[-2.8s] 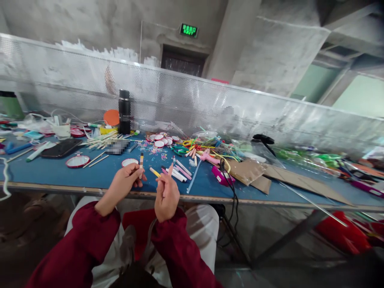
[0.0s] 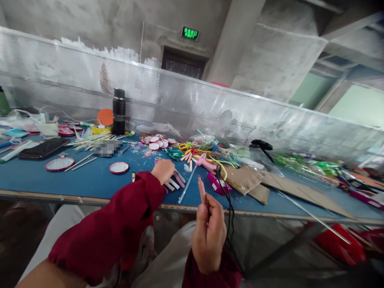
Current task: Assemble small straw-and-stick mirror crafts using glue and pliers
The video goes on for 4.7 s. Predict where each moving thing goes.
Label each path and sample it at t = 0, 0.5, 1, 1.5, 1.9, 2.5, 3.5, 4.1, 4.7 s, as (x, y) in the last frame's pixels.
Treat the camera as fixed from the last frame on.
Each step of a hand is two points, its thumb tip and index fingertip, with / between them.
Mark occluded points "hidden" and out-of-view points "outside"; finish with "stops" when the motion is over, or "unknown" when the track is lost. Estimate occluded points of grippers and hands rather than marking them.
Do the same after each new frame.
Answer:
peach marker: (202, 193) (184, 200) (174, 205) (163, 207) (160, 207) (155, 193) (188, 172) stops
small clear marker cap: hidden (161, 187) (159, 197) (152, 196) (150, 198) (145, 185) (179, 167) stops
left hand: (179, 168)/(177, 164) (162, 185)/(163, 182) (159, 193)/(161, 192) (153, 191)/(152, 188) (151, 191)/(150, 190) (136, 190)/(137, 179) (116, 195)/(123, 191) (100, 179)/(105, 178) (114, 175)/(113, 174)
right hand: (203, 207)/(203, 194) (193, 211)/(189, 199) (184, 214)/(178, 202) (171, 216)/(166, 206) (169, 217)/(165, 205) (169, 206)/(164, 192) (162, 186)/(159, 180) (157, 190)/(152, 183) (176, 201)/(173, 196)

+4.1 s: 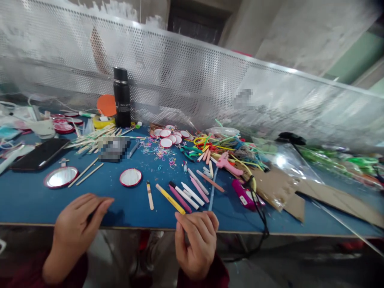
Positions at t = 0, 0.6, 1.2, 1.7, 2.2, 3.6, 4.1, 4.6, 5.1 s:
wooden craft stick with yellow and black tip: (150, 196) (150, 196) (150, 196) (149, 201) (147, 200) (147, 197) (159, 217) (154, 231) (141, 246)
pink hot glue gun: (227, 164) (227, 164) (227, 164) (227, 164) (227, 164) (232, 148) (296, 190) (183, 219) (172, 222)
left hand: (111, 205)/(117, 201) (127, 200)/(126, 195) (144, 202)/(141, 203) (137, 201)/(135, 204) (135, 201)/(135, 205) (148, 211)/(148, 206) (165, 228)/(163, 229) (160, 244)/(158, 246) (138, 238)/(146, 225)
right hand: (183, 221)/(176, 214) (208, 238)/(205, 233) (203, 276)/(196, 267) outside/(214, 287) (228, 182)/(226, 180) (246, 144)/(250, 140) (300, 219)/(283, 201) (160, 254)/(164, 251) (147, 263)/(156, 250)

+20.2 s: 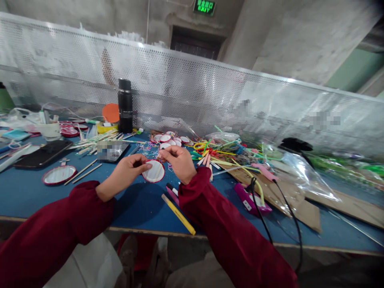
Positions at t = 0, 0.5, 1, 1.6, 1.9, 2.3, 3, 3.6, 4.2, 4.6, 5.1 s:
wooden craft stick with yellow and black tip: (160, 156) (159, 156) (159, 156) (159, 155) (159, 155) (157, 152) (150, 144) (150, 141) (145, 145) (144, 145) (142, 147)
small round mirror with red rim: (154, 171) (153, 171) (153, 172) (153, 171) (153, 170) (152, 168) (148, 161) (149, 157) (146, 162) (145, 162) (143, 164)
left hand: (153, 165)/(147, 168) (153, 165)/(146, 168) (153, 165)/(147, 168) (154, 165)/(148, 166) (155, 164)/(148, 163) (153, 161)/(147, 161) (148, 155)/(143, 155) (153, 169)/(145, 146) (146, 156)/(146, 153) (146, 155)/(145, 154) (145, 159)/(144, 155)
right hand: (158, 150)/(161, 156) (158, 150)/(160, 156) (158, 150)/(160, 156) (159, 150)/(160, 155) (159, 148)/(160, 154) (157, 152)/(156, 157) (152, 160)/(156, 157) (156, 154)/(160, 152) (154, 158)/(156, 158) (152, 161)/(155, 160) (149, 163)/(153, 162)

